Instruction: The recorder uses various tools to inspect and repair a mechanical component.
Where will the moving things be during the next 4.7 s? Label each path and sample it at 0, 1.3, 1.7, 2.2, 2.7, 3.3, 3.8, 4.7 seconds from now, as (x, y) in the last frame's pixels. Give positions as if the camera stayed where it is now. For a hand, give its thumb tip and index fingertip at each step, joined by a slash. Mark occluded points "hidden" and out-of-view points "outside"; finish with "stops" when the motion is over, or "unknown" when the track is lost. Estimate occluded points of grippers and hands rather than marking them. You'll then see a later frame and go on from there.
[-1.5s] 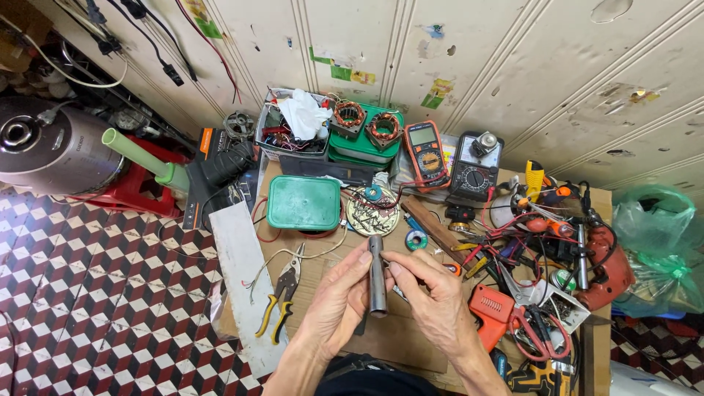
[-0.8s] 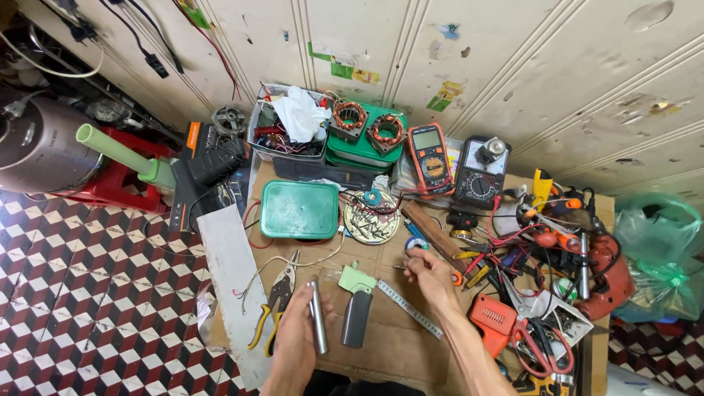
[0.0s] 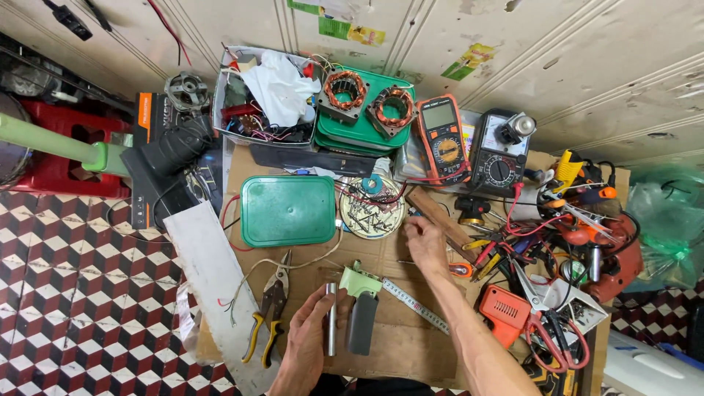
silver metal tube: (330, 319) (326, 313) (331, 301) (345, 339) (371, 360) (347, 371) (363, 373) (381, 362)
small metal screw: hidden hidden (379, 228) (381, 218) (441, 308) (383, 348) (381, 354) (390, 348)
left hand: (330, 296)/(337, 287) (322, 288)/(326, 284) (328, 280)/(335, 270) (340, 313)/(347, 293) (371, 338)/(371, 303) (343, 362)/(345, 321) (371, 379)/(347, 320) (390, 374)/(372, 333)
right hand: (409, 225)/(406, 221) (378, 220)/(382, 214) (387, 226)/(386, 226) (394, 218)/(384, 213) (467, 299)/(437, 297) (399, 351)/(391, 334) (394, 358)/(386, 341) (401, 355)/(394, 342)

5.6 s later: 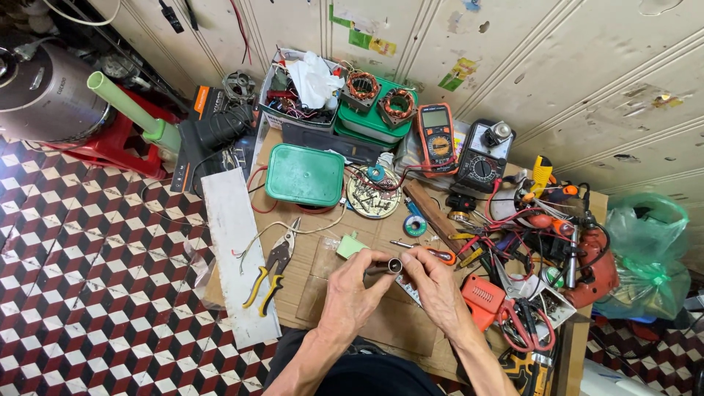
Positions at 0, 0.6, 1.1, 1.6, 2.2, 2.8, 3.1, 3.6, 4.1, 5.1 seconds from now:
silver metal tube: (393, 266) (393, 264) (354, 271) (330, 249) (322, 248) (324, 253) (322, 250) (342, 227) (389, 259) (337, 275)
small metal screw: hidden hidden hidden hidden hidden hidden hidden (379, 202) (403, 238) (381, 210)
left hand: (393, 274)/(385, 259) (395, 273)/(386, 258) (357, 260)/(357, 249) (330, 219)/(342, 242) (324, 228)/(336, 238) (326, 235)/(337, 240) (322, 232)/(331, 234) (337, 213)/(346, 204) (393, 249)/(392, 224) (338, 254)/(346, 253)
right hand: (405, 258)/(400, 267) (406, 255)/(406, 270) (366, 251)/(368, 252) (387, 199)/(387, 198) (401, 190)/(403, 184) (368, 198)/(363, 193) (368, 201)/(365, 196) (377, 207)/(380, 206) (408, 246)/(408, 231) (381, 213)/(382, 209)

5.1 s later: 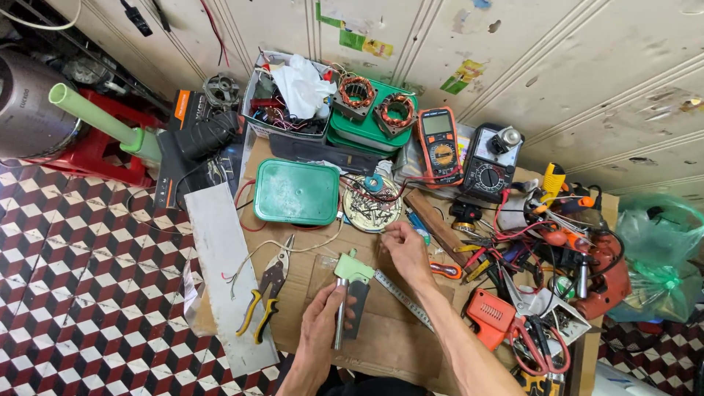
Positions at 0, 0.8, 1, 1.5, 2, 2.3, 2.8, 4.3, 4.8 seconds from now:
silver metal tube: (339, 314) (317, 290) (317, 278) (358, 277) (374, 296) (379, 301) (386, 295) (392, 307) (388, 309)
small metal screw: hidden hidden (374, 223) (367, 260) (387, 279) (393, 285) (401, 280) stops
left hand: (340, 291)/(348, 286) (316, 265)/(326, 270) (315, 257)/(326, 256) (357, 269)/(361, 247) (379, 293)/(374, 264) (385, 298)/(378, 268) (392, 301)/(383, 267) (400, 306)/(390, 271) (395, 307)/(385, 274)
right hand: (384, 237)/(384, 231) (378, 212)/(382, 215) (380, 217)/(382, 220) (370, 267)/(371, 259) (396, 291)/(393, 280) (402, 296)/(399, 284) (411, 292)/(408, 279) (419, 279)/(413, 269) (409, 290)/(412, 294)

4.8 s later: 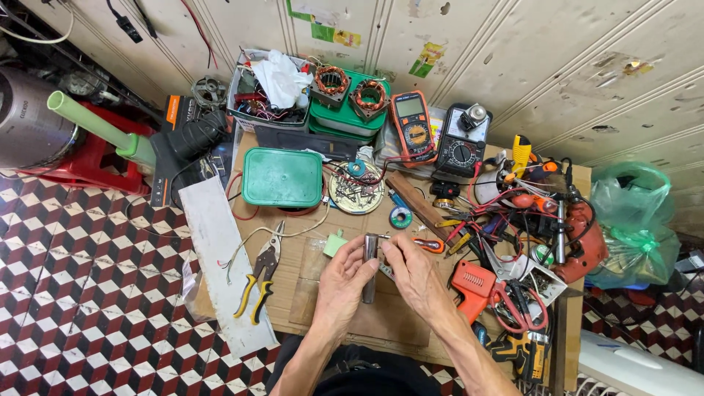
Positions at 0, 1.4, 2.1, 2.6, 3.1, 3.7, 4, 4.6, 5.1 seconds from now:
silver metal tube: (370, 267) (356, 254) (359, 253) (344, 249) (339, 213) (328, 195) (331, 199) (326, 217) (380, 262)
small metal screw: (383, 236) (366, 235) (369, 239) hidden hidden hidden hidden hidden hidden
small silver screw: hidden hidden hidden hidden hidden hidden hidden (358, 179) (391, 239)
left hand: (375, 263)/(366, 237) (361, 249)/(356, 228) (363, 249)/(357, 227) (347, 241)/(344, 227) (340, 218)/(339, 198) (339, 189)/(343, 206) (341, 195)/(340, 212) (327, 203)/(333, 195) (376, 257)/(378, 226)
right hand: (388, 247)/(391, 253) (372, 232)/(373, 247) (375, 228)/(378, 257) (358, 233)/(357, 228) (357, 217)/(353, 211) (355, 174)/(356, 170) (340, 165)/(345, 162) (360, 184)/(359, 178) (401, 250)/(397, 236)

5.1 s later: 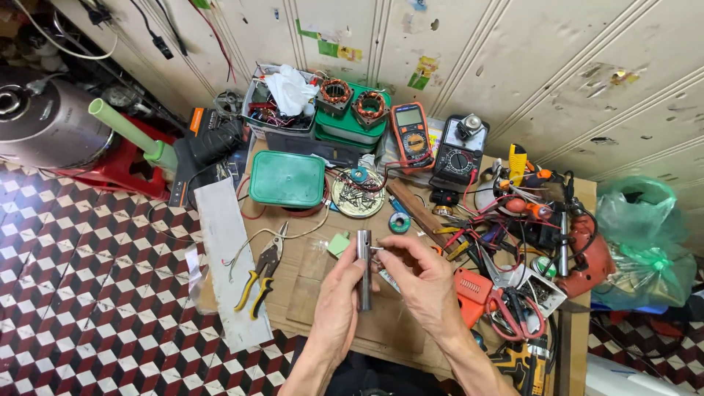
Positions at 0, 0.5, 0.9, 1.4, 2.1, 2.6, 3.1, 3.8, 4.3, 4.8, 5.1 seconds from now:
silver metal tube: (364, 270) (391, 290) (395, 288) (395, 287) (396, 285) (396, 286) (391, 291) (374, 308) (357, 320) (343, 297) (348, 292)
small silver screw: (375, 249) (407, 269) (410, 268) (408, 264) (410, 263) (411, 264) (403, 269) hidden hidden hidden hidden
left hand: (359, 263)/(366, 237) (397, 287)/(392, 253) (401, 286)/(397, 253) (400, 283)/(395, 251) (402, 286)/(396, 252) (403, 286)/(397, 252) (390, 274)/(397, 258) (377, 295)/(382, 287) (360, 301)/(365, 296) (340, 278)/(355, 273) (346, 270)/(360, 267)
right hand: (384, 259)/(382, 246) (415, 278)/(414, 268) (419, 276)/(418, 266) (415, 271)/(414, 261) (419, 268)/(415, 259) (419, 264)/(416, 256) (428, 264)/(412, 263) (391, 308)/(397, 305) (407, 331)/(414, 337) (437, 342)/(441, 343) (435, 320)/(443, 312)

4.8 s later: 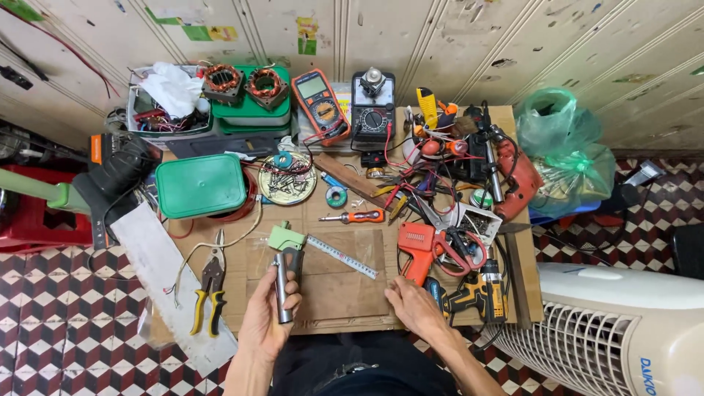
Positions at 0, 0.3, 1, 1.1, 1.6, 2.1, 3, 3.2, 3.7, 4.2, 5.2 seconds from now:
silver metal tube: (282, 287) (284, 280) (312, 267) (312, 267) (293, 270) (285, 273) (268, 267) (259, 266) (268, 289) (270, 296) (258, 281)
orange and black screwdriver: (357, 217) (357, 217) (357, 217) (357, 217) (357, 217) (357, 217) (347, 217) (352, 227) (338, 275) (343, 285) (326, 302)
small silver screw: hidden hidden hidden hidden hidden hidden (272, 241) (265, 240) (272, 261) (276, 269) hidden
left hand: (271, 270)/(287, 260) (274, 261)/(290, 252) (311, 242)/(314, 244) (310, 241)/(313, 243) (287, 244)/(290, 246) (277, 248)/(282, 248) (248, 241)/(279, 237) (240, 237)/(271, 237) (248, 250)/(281, 256) (256, 257)/(284, 268) (242, 256)/(273, 268)
right hand: (389, 292)/(395, 291) (382, 273)/(389, 263) (479, 279)/(474, 276) (484, 272)/(478, 273) (463, 238)/(476, 230) (479, 218)/(479, 222) (361, 225)/(357, 212) (357, 240)/(357, 224) (349, 292)/(337, 262) (353, 302)/(341, 271) (340, 321)/(330, 286)

